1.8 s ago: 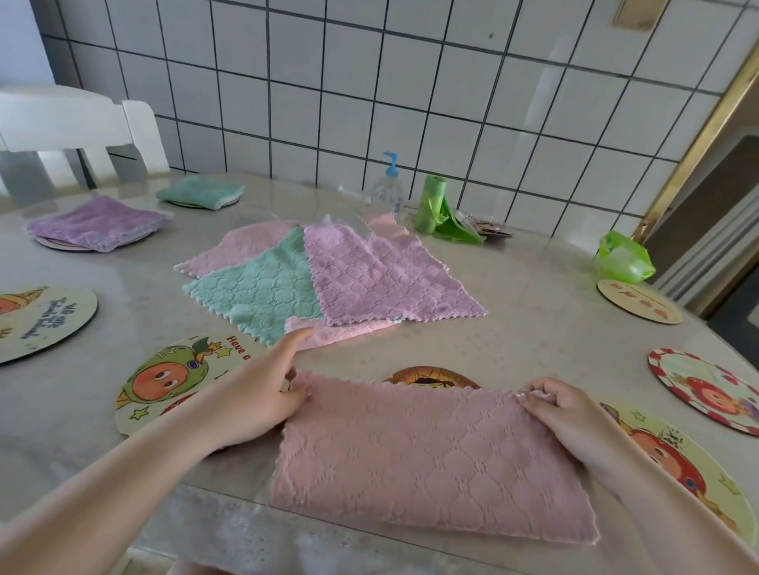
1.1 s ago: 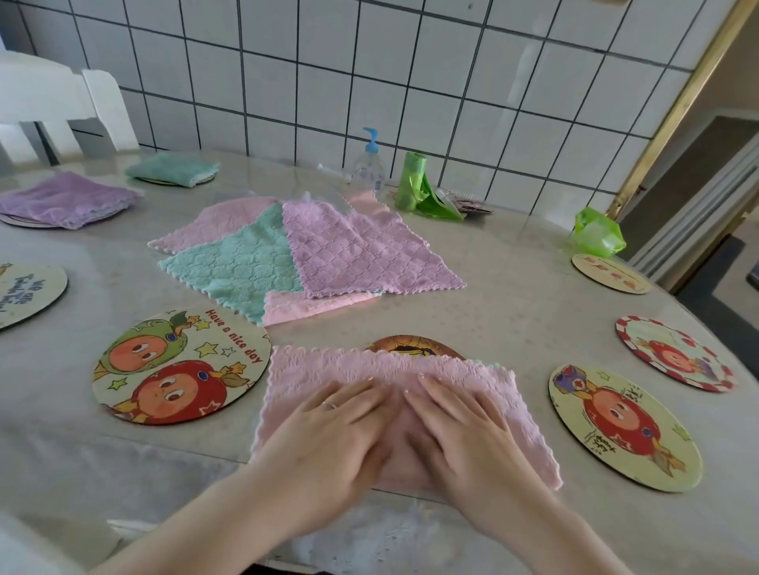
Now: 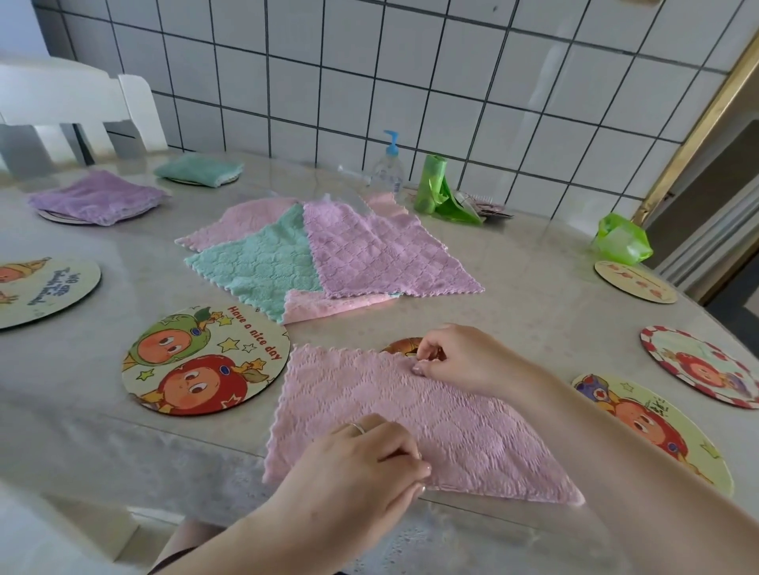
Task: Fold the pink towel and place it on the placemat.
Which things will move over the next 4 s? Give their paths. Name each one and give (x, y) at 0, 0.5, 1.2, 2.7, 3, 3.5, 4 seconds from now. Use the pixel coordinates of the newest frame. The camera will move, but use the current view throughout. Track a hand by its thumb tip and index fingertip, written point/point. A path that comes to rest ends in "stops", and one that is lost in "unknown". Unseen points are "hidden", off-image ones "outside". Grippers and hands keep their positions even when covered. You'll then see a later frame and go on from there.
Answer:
pink towel with green reverse: (421, 421) (471, 401) (431, 409) (428, 434) (431, 436) (430, 424) (429, 418)
left hand: (421, 486)/(426, 487) (389, 387)/(402, 387) (418, 373)/(420, 331) (365, 523)/(388, 468) (351, 531)/(387, 479) (349, 491)/(393, 450) (370, 477)/(397, 456)
right hand: (412, 365)/(415, 358) (479, 313)/(487, 314) (472, 371)/(470, 325) (493, 519)/(489, 515) (508, 523)/(504, 522) (492, 526)/(463, 466) (501, 477)/(474, 451)

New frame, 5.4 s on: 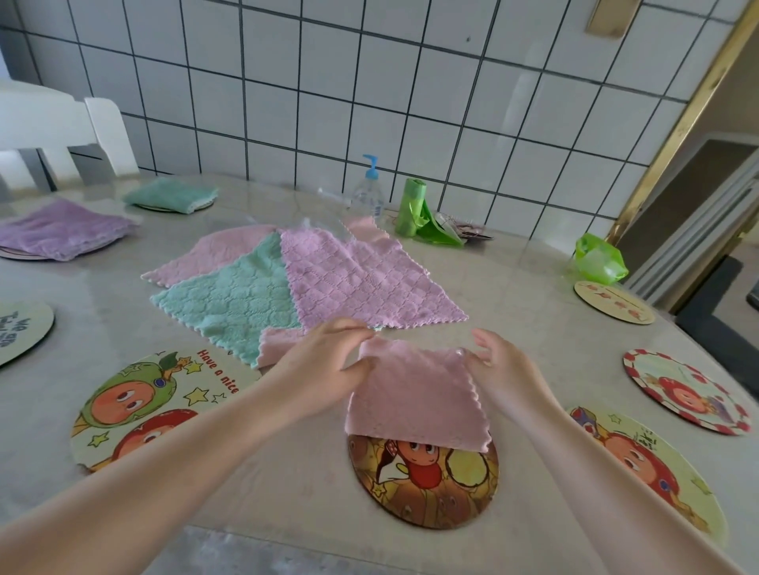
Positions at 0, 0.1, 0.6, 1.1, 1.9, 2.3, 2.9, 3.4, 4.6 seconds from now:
pink towel with green reverse: (417, 395) (418, 404) (415, 399) (413, 399) (72, 293) outside outside outside outside
pink towel with green reverse: (235, 299) (235, 299) (235, 299) (235, 299) (235, 299) (235, 299) (235, 299) (235, 299) (251, 286)
left hand: (382, 354)/(379, 318) (400, 354)/(407, 325) (393, 394)/(379, 338) (366, 390)/(388, 354) (19, 288)/(54, 237) outside outside outside (208, 299)/(220, 304)
right hand: (459, 346)/(467, 329) (432, 355)/(437, 332) (437, 386)/(449, 353) (447, 406)/(442, 368) (151, 320)/(201, 269) outside outside outside (270, 343)/(271, 341)

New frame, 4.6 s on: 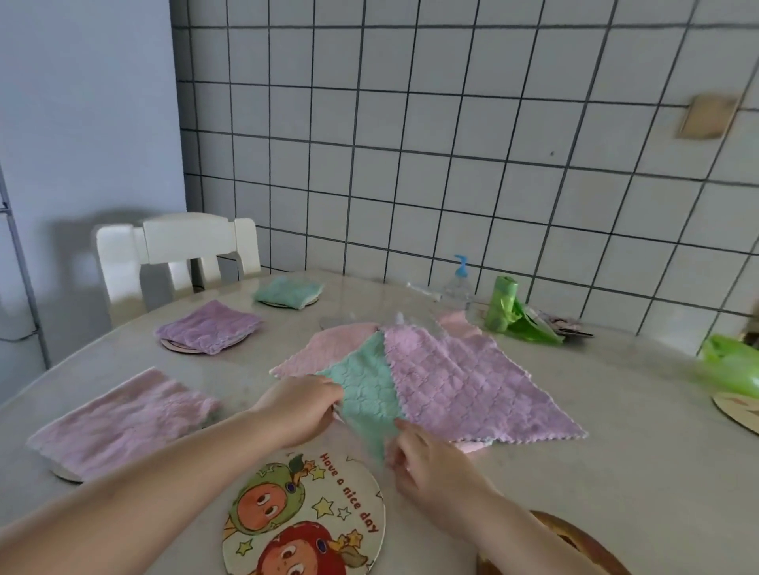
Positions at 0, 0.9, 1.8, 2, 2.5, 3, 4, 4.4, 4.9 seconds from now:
pink towel with green reverse: (365, 389) (498, 277) (551, 318) (555, 438) outside outside outside outside outside
left hand: (330, 401)/(337, 404) (438, 179)/(445, 186) (444, 234)/(451, 234) (426, 356)/(442, 363) outside (417, 520)/(428, 495) outside outside outside
right hand: (392, 455)/(388, 451) (617, 183)/(605, 188) (704, 263)/(723, 293) (739, 405)/(704, 413) outside outside outside outside (558, 542)/(532, 519)

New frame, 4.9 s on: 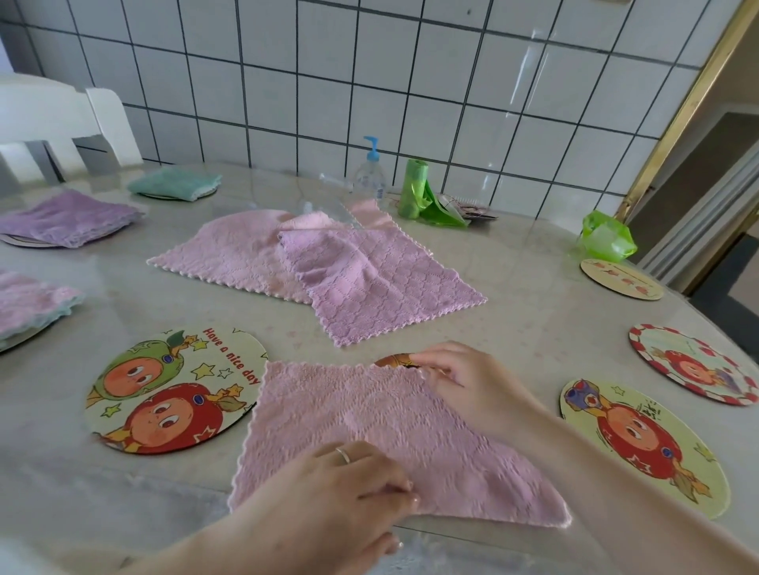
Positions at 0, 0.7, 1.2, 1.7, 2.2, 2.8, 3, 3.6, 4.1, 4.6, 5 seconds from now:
pink towel with green reverse: (397, 436) (414, 418) (429, 401) (408, 412) (407, 421) (407, 433) (402, 432) (402, 444) (411, 396) (405, 384) (405, 384)
left hand: (393, 558)/(415, 527) (394, 482)/(403, 487) (340, 361)/(353, 370) (384, 374)/(386, 327) (362, 449)/(351, 346) (301, 540)/(351, 461) (302, 556)/(350, 501) (337, 511)/(353, 496) (374, 366)/(385, 317) (375, 364)/(371, 323) (375, 362)/(372, 321)
right hand: (418, 368)/(402, 357) (414, 343)/(421, 350) (465, 350)/(437, 315) (456, 368)/(447, 313) (462, 457)/(477, 362) (493, 511)/(456, 481) (482, 538)/(445, 498) (473, 518)/(454, 506) (458, 350)/(449, 353) (460, 338)/(454, 355) (443, 352)/(450, 362)

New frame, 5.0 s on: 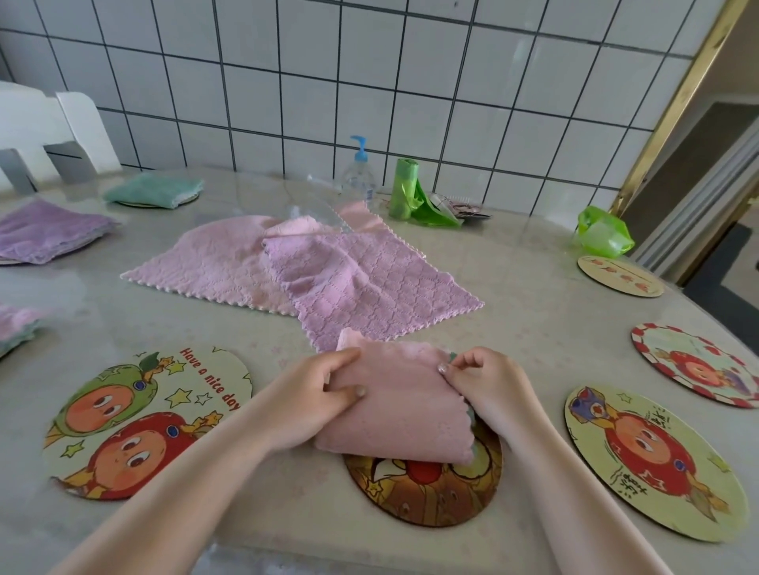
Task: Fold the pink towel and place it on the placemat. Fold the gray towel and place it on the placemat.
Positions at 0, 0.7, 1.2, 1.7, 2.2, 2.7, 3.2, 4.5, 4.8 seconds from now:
pink towel with green reverse: (400, 401) (399, 399) (397, 404) (397, 401) (394, 400) (241, 362) (120, 408) (140, 400) (140, 400)
left hand: (367, 380)/(362, 334) (362, 379)/(356, 332) (397, 392)/(399, 344) (326, 370)/(319, 312) (350, 391)/(363, 354) (185, 360)/(213, 312) (105, 392)/(129, 346) (315, 386)/(320, 357) (345, 364)/(336, 345)
right hand: (440, 364)/(447, 375) (451, 360)/(446, 360) (396, 391)/(402, 349) (458, 398)/(470, 354) (444, 422)/(434, 382) (300, 392)/(307, 323) (193, 440)/(182, 383) (407, 357)/(395, 359) (424, 335)/(411, 328)

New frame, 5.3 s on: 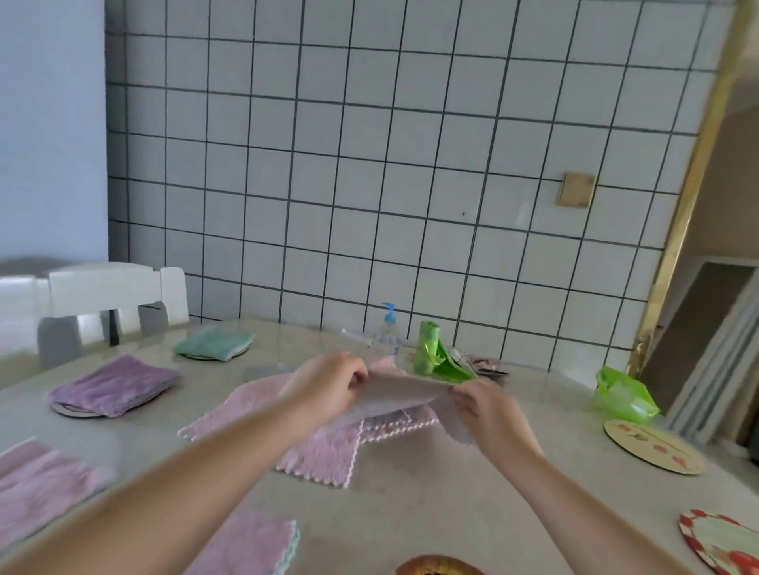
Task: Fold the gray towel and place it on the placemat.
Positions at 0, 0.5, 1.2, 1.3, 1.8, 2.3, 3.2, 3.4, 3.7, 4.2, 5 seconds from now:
gray towel with purple reverse: (403, 397) (408, 405) (507, 487) (510, 559) outside outside outside outside outside outside outside
left hand: (362, 382)/(369, 380) (359, 275)/(380, 267) (385, 424)/(394, 445) (382, 487)/(393, 508) outside (376, 520)/(380, 478) outside/(467, 539) outside/(470, 556) outside/(438, 547) outside outside
right hand: (457, 400)/(445, 401) (541, 332)/(523, 331) (653, 458)/(641, 478) (659, 526)/(652, 560) outside (593, 574)/outside outside/(497, 538) outside/(477, 556) outside/(538, 574) (492, 531)/(487, 541) (497, 519)/(507, 531)

